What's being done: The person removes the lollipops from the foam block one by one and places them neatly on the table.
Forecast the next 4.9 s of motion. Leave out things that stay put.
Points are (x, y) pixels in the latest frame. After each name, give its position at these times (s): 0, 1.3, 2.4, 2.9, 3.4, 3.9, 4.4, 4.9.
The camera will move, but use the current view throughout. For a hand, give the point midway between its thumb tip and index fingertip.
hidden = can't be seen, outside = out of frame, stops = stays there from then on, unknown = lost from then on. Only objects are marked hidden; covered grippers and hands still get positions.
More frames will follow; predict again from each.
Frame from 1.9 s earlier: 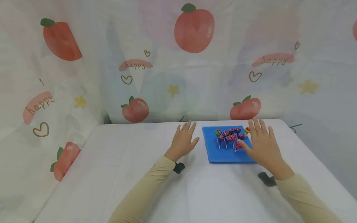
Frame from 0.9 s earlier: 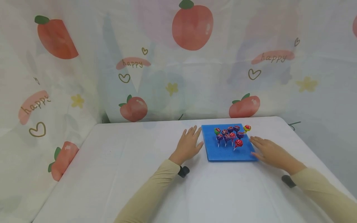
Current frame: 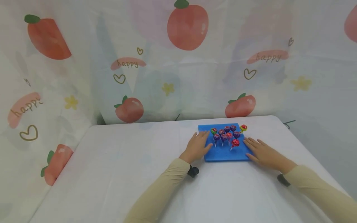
purple lollipop: (216, 137) (218, 138) (217, 136) (212, 132) (202, 135) (190, 136) (183, 136) (181, 137)
left hand: (217, 138) (223, 143) (222, 141) (218, 138) (208, 142) (195, 142) (185, 140) (183, 140)

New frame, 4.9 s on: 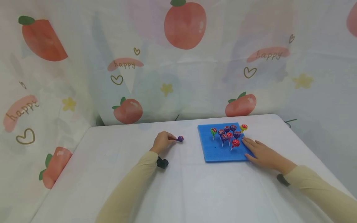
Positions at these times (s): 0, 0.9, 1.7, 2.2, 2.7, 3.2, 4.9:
purple lollipop: (180, 138) (174, 136) stops
left hand: (182, 140) (176, 137) (174, 134) (171, 134) (177, 127) (199, 128) (222, 131)

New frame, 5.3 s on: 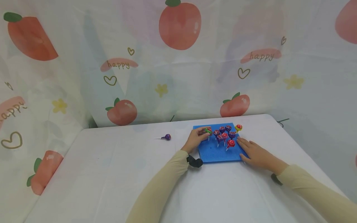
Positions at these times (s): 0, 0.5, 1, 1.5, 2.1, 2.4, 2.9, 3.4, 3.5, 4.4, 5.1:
green lollipop: (208, 130) (206, 127) (202, 125) (192, 127) (181, 130) (173, 131) (163, 133) (162, 139) (163, 140) (167, 144) (168, 143)
left hand: (216, 130) (215, 127) (210, 125) (201, 126) (190, 130) (182, 131) (171, 134) (169, 140) (169, 141) (171, 143) (173, 143)

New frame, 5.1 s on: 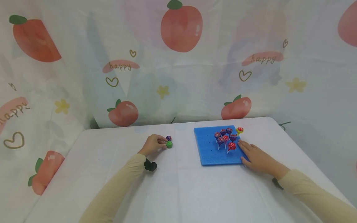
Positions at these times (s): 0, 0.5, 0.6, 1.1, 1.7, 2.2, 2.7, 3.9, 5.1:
left hand: (173, 144) (170, 145) (168, 145) (163, 143) (170, 132) (192, 129) (209, 132) (225, 135) (224, 135)

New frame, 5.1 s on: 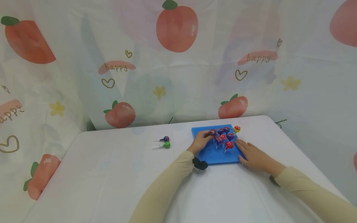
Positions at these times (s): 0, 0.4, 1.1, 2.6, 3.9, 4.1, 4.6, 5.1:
purple lollipop: (213, 132) (210, 131) (205, 128) (175, 130) (164, 148) stops
left hand: (221, 134) (219, 133) (214, 131) (180, 136) (167, 150) stops

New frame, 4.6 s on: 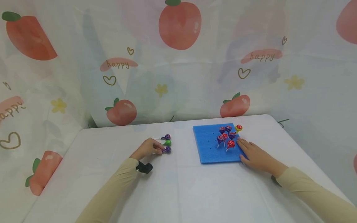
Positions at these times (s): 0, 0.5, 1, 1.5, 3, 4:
left hand: (170, 151) (169, 150) (170, 152) (168, 152) (168, 150) (175, 139)

